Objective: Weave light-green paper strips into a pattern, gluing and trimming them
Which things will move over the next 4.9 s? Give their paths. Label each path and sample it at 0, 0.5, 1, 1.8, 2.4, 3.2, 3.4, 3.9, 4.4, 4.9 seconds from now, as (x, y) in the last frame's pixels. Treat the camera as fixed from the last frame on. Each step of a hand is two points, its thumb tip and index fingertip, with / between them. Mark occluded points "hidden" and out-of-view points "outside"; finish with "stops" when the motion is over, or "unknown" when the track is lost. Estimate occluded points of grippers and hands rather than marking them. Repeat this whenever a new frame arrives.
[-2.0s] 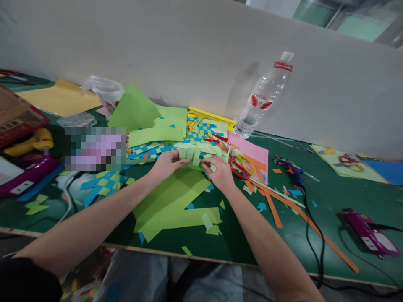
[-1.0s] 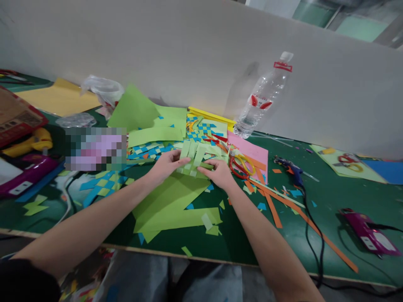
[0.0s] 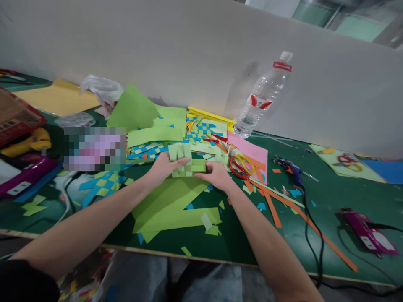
light-green woven paper piece: (185, 162) (184, 161) (184, 161) (185, 162) (186, 162) (190, 163) (192, 166) (195, 168) (195, 168) (198, 161)
left hand: (191, 159)/(187, 157) (191, 158)/(186, 156) (190, 158)/(186, 158) (190, 161)/(186, 159) (191, 160)/(187, 158) (190, 158)/(187, 158) (193, 164)/(190, 163) (192, 162)/(187, 167) (192, 163)/(182, 169) (197, 174)/(195, 160)
right hand: (195, 176)/(198, 173) (196, 172)/(199, 174) (196, 173)/(198, 173) (196, 169)/(213, 171) (196, 169)/(201, 169) (196, 169)/(198, 167) (194, 170)/(196, 169) (197, 167)/(199, 170) (196, 166)/(199, 170) (200, 162)/(202, 165)

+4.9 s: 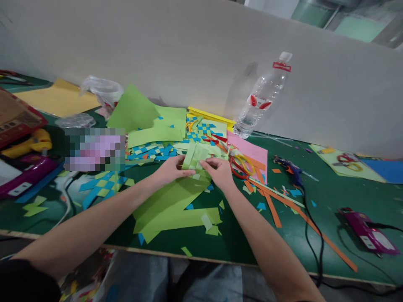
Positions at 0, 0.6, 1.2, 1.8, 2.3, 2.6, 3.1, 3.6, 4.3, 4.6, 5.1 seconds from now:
light-green woven paper piece: (198, 161) (197, 160) (209, 156) (212, 156) stops
large light-green paper sheet: (168, 200) (168, 200) (168, 200) (164, 193) (162, 189) (162, 189) (160, 187) (164, 173) (166, 132) (161, 127) (158, 136)
left hand: (197, 174)/(195, 161) (196, 177)/(194, 169) (194, 169)/(192, 155) (193, 185)/(197, 160) (190, 174)/(187, 154) (192, 180)/(190, 159) (189, 173)/(189, 159) (182, 152)/(183, 148) (177, 148)/(178, 147) (179, 155)/(182, 145) (168, 153)/(174, 148)
right hand: (200, 162)/(202, 166) (201, 162)/(202, 167) (216, 152)/(215, 155) (221, 150)/(219, 153) (219, 151)/(218, 154) (219, 152)/(218, 154) (219, 151)/(219, 154) (226, 149)/(224, 152) stops

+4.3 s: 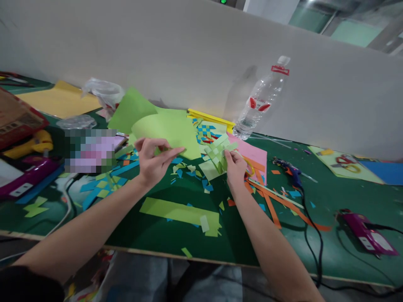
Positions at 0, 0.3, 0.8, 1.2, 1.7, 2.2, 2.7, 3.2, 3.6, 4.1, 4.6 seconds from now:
light-green woven paper piece: (216, 157) (215, 157) (215, 157) (214, 157) (214, 157) (214, 157) (215, 157) (197, 165) (191, 174) (193, 176) (189, 175)
large light-green paper sheet: (167, 133) (162, 128) (159, 137) (176, 143) (176, 142) (176, 144) (176, 144) (173, 138) stops
left hand: (178, 149)/(179, 148) (179, 156)/(183, 147) (168, 155)/(175, 149) (189, 172)/(191, 158) (182, 161)/(185, 151) (194, 182)/(198, 186) (194, 176)/(200, 175) (175, 150)/(182, 149) (186, 161)/(193, 156) (190, 168)/(198, 161) (181, 180)/(184, 172)
right hand: (226, 151)/(225, 154) (226, 151)/(224, 155) (223, 152)/(222, 155) (222, 152)/(220, 155) (222, 151)/(221, 154) (223, 151)/(222, 154) (223, 151)/(222, 154) (200, 164)/(203, 169) (197, 169)/(196, 161) (195, 173)/(196, 173) (190, 191)/(193, 181)

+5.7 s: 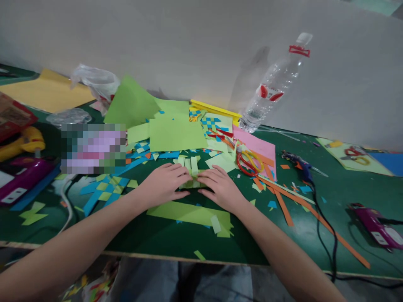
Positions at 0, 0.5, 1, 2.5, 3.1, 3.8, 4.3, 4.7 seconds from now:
left hand: (188, 190)/(190, 181) (185, 188)/(185, 174) (185, 191)/(182, 167) (190, 188)/(194, 176) (192, 186)/(200, 169) (193, 193)/(199, 168) unknown

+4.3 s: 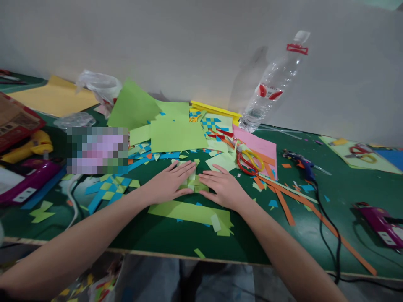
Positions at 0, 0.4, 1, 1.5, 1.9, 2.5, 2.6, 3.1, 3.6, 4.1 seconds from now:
right hand: (201, 192)/(197, 181) (199, 195)/(194, 182) (200, 195)/(195, 184) (201, 193)/(196, 189) (199, 200)/(197, 195) (198, 197)/(196, 192) (198, 196)/(194, 189) (202, 188)/(195, 183) stops

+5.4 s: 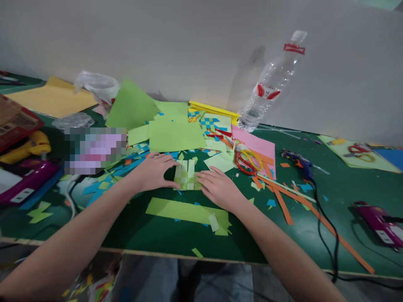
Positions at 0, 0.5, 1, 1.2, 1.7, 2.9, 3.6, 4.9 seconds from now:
left hand: (181, 188)/(179, 166) (181, 188)/(180, 167) (181, 186)/(181, 162) (186, 181)/(187, 161) (187, 190)/(195, 165) (187, 181)/(196, 172) (175, 157)/(163, 171) (191, 188)/(199, 167)
right hand: (201, 187)/(195, 182) (200, 189)/(190, 186) (199, 192)/(189, 190) (198, 191)/(190, 190) (199, 191)/(188, 188) (202, 184)/(198, 177) (202, 183)/(198, 177) (199, 188)/(196, 182)

